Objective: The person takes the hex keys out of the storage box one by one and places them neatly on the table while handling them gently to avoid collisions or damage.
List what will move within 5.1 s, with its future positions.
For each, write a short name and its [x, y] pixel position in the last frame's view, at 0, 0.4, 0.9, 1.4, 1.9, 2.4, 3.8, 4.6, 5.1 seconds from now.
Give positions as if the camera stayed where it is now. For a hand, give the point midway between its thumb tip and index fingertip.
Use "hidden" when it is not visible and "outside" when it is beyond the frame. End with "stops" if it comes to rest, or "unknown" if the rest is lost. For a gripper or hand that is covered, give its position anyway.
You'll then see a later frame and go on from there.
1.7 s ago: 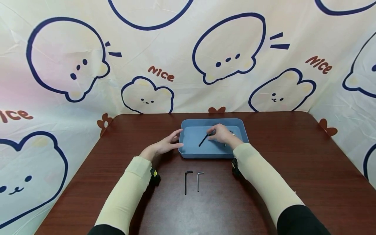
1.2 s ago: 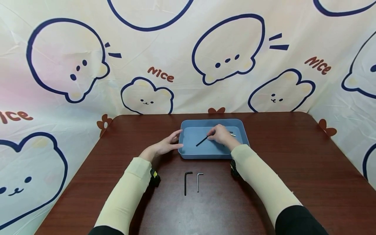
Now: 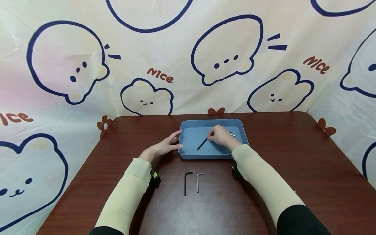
black hex key: [203, 143] [203, 141] [204, 139] [207, 137] [205, 142] [203, 148] [209, 176] [210, 185] [209, 184]
right hand: [203, 138] [203, 134] [203, 131] [205, 129] [202, 133] [200, 140] [205, 166] [205, 174] [205, 174]

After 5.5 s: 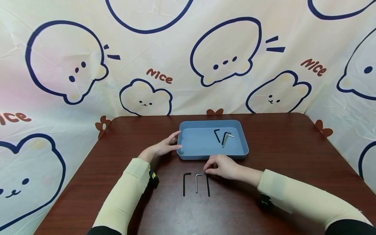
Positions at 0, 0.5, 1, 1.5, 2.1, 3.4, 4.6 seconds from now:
right hand: [201, 172] [203, 157] [208, 141] [213, 132] [213, 125] [213, 131] [214, 133]

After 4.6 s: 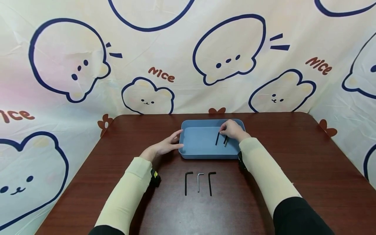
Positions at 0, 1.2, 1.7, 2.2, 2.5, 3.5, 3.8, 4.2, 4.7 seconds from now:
black hex key: [217, 138] [215, 134] [216, 133] [216, 135] [216, 138] [222, 147] [223, 157] [221, 171] [221, 181]
right hand: [216, 133] [212, 126] [212, 125] [212, 126] [212, 129] [220, 138] [220, 148] [218, 161] [217, 170]

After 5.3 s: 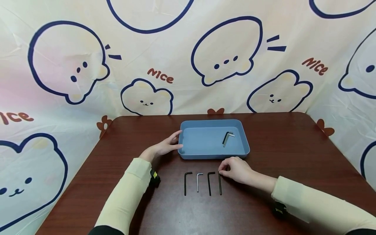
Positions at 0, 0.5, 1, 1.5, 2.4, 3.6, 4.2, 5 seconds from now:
right hand: [216, 173] [216, 172] [216, 171] [216, 159] [221, 131] [223, 129] [221, 132] [218, 134]

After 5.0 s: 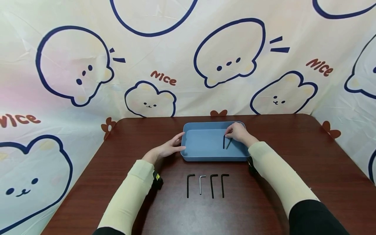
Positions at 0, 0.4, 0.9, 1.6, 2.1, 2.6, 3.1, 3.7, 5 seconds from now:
black hex key: [224, 141] [223, 140] [223, 138] [223, 135] [225, 133] [227, 134] [229, 143] [235, 151] [233, 181]
right hand: [221, 135] [221, 134] [222, 130] [221, 128] [223, 125] [225, 127] [227, 134] [232, 142] [230, 170]

